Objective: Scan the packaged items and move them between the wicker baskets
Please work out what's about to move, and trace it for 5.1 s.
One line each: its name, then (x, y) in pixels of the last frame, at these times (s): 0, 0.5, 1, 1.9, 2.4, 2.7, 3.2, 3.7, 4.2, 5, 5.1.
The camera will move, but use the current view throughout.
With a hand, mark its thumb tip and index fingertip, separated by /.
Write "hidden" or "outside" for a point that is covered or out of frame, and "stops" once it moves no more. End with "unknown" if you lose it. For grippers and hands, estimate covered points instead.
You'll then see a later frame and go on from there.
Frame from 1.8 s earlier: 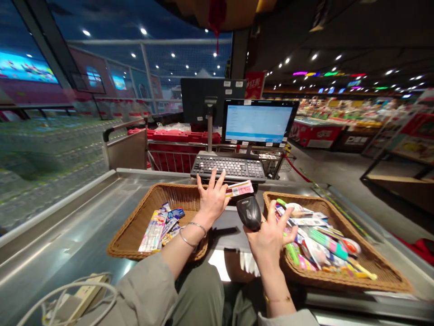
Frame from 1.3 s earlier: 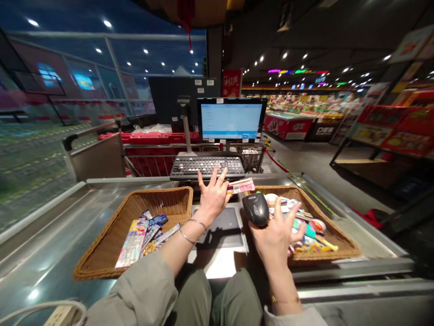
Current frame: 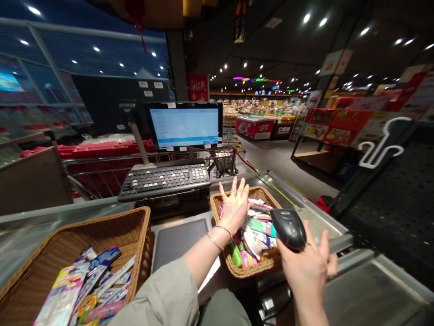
black handheld barcode scanner: (289, 228) (267, 224) (224, 221) (173, 226) (172, 229) stops
white and blue candy stick pack: hidden hidden hidden (129, 266) (129, 266) (130, 267) (129, 265) (117, 265) (122, 267) (123, 243) (123, 239)
left hand: (252, 201)/(250, 185) (238, 209)/(233, 189) (191, 221)/(187, 200) (128, 252)/(128, 240) (130, 270)/(133, 261) (131, 271)/(130, 265) (131, 267)/(129, 265) (114, 251)/(112, 244) (114, 270)/(119, 263) (115, 249)/(114, 249) (115, 246)/(113, 248)
right hand: (280, 232)/(297, 221) (260, 232)/(277, 216) (215, 229)/(233, 210) (170, 236)/(176, 226) (170, 238)/(177, 225) (171, 238)/(178, 225) (173, 239)/(178, 228) (173, 239)/(178, 228) (174, 239)/(179, 228) (174, 239)/(177, 232) (174, 240)/(177, 233)

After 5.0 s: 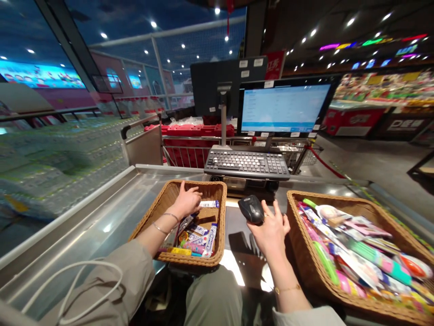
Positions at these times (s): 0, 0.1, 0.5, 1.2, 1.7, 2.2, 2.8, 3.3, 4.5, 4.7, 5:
black handheld barcode scanner: (252, 209) (252, 210) (250, 210) (249, 211) (247, 213) (248, 212) (267, 213) (315, 221) outside outside outside
white and blue candy stick pack: (207, 204) (209, 201) (214, 193) (233, 191) (234, 192) (235, 193) (246, 192) (279, 196) (360, 217) (370, 217) (370, 217)
left hand: (201, 206)/(199, 205) (201, 204)/(200, 204) (206, 196)/(207, 196) (226, 194)/(225, 195) (226, 195)/(226, 196) (227, 195)/(228, 195) (236, 195)/(236, 195) (266, 197)/(266, 198) (340, 209)/(336, 211) (357, 210)/(359, 199) (344, 212)/(343, 202)
right hand: (251, 218)/(253, 213) (251, 218)/(253, 213) (250, 218)/(253, 213) (249, 220)/(250, 212) (247, 222)/(247, 214) (250, 221)/(251, 211) (269, 223)/(271, 214) (309, 226)/(319, 225) outside outside (426, 264)/outside

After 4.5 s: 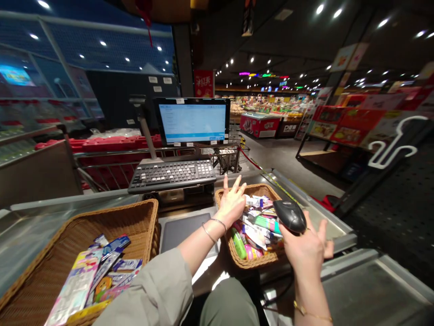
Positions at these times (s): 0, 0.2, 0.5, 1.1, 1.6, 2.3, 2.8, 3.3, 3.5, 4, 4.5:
black handheld barcode scanner: (290, 216) (292, 217) (287, 218) (247, 214) (200, 215) (181, 223) stops
pink candy tube with green end: (121, 287) (121, 287) (121, 287) (121, 287) (121, 287) (121, 287) (121, 294) (122, 279) (122, 270) (122, 259) (119, 265)
left hand: (244, 199)/(244, 201) (253, 196)/(254, 188) (246, 200)/(246, 192) (212, 214)/(213, 199) (161, 228)/(164, 217) (136, 250)/(138, 245) (122, 293)/(123, 289) (117, 272)/(122, 268) (117, 262)/(120, 259) (120, 258)/(122, 248) (129, 246)/(140, 245)
right hand: (282, 219)/(301, 211) (283, 219)/(303, 213) (279, 221)/(296, 214) (239, 220)/(257, 206) (195, 224)/(204, 211) (178, 233)/(184, 221) (178, 234)/(185, 221) (180, 234)/(184, 224) stops

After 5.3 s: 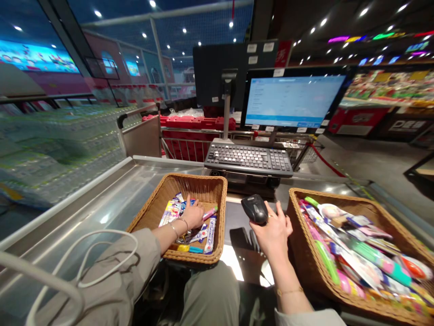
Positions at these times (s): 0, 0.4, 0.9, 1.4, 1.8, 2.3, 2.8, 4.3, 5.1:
black handheld barcode scanner: (255, 209) (257, 210) (254, 208) (253, 209) (252, 209) (252, 209) (250, 210) (253, 212) (285, 220)
pink candy tube with green end: (208, 214) (208, 211) (208, 198) (210, 189) (214, 183) (223, 185) (226, 188) (228, 191) (254, 193)
left hand: (207, 221)/(206, 213) (206, 218)/(203, 215) (205, 201)/(201, 201) (204, 193)/(205, 192) (209, 188)/(207, 186) (216, 191)/(216, 185) (220, 193)/(218, 188) (223, 196)/(222, 192) (246, 198)/(245, 195)
right hand: (253, 219)/(256, 210) (256, 219)/(258, 210) (253, 218)/(254, 209) (253, 219)/(254, 210) (251, 218)/(253, 210) (250, 219)/(254, 213) (250, 220)/(252, 213) (256, 221)/(259, 210) (288, 231)/(291, 225)

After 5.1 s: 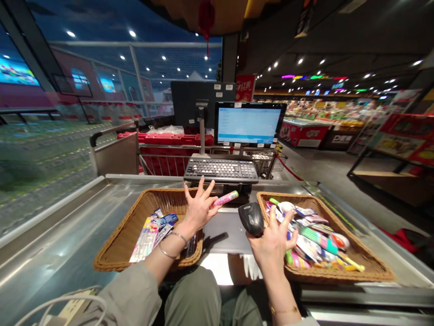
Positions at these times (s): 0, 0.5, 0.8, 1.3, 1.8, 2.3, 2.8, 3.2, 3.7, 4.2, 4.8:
black handheld barcode scanner: (251, 218) (277, 222) (296, 226) (322, 232) (337, 237) (340, 239) (325, 234) (295, 222) (242, 200) (220, 204) (216, 205)
pink candy tube with green end: (226, 198) (250, 199) (267, 199) (287, 200) (293, 203) (309, 205) hidden hidden hidden hidden hidden
left hand: (220, 204)/(219, 201) (244, 205)/(242, 202) (261, 205)/(259, 202) (282, 206)/(278, 205) (289, 206)/(285, 207) (300, 199)/(303, 192) (288, 202)/(287, 193) (261, 206)/(258, 193) (208, 202)/(208, 191) (175, 211)/(178, 204) (174, 227)/(177, 224)
right hand: (253, 227)/(256, 222) (274, 227)/(281, 224) (290, 230)/(297, 228) (315, 234)/(329, 231) (330, 238)/(361, 235) (333, 243)/(361, 236) (319, 236)/(335, 231) (289, 227)/(303, 217) (241, 209)/(245, 203) (219, 212)/(222, 210) (216, 212)/(219, 210)

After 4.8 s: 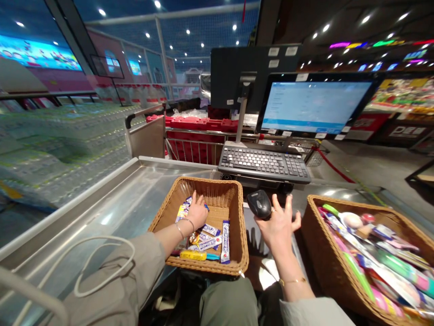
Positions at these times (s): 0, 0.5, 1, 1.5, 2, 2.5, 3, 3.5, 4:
white and blue candy stick pack: (210, 230) (216, 209) (212, 215) (210, 206) (219, 208) (221, 206) (222, 195) (223, 187) (244, 188)
left hand: (206, 218)/(209, 215) (212, 197)/(211, 204) (207, 203)/(204, 203) (219, 216)/(212, 213) (214, 221)/(213, 212) (210, 209)/(209, 208) (208, 198)/(213, 196) (210, 193)/(214, 188) (229, 193)/(231, 187)
right hand: (259, 213)/(261, 210) (260, 213)/(261, 210) (259, 214)/(260, 211) (258, 213)/(259, 209) (259, 214)/(259, 208) (262, 217)/(262, 210) (262, 220)/(261, 211) stops

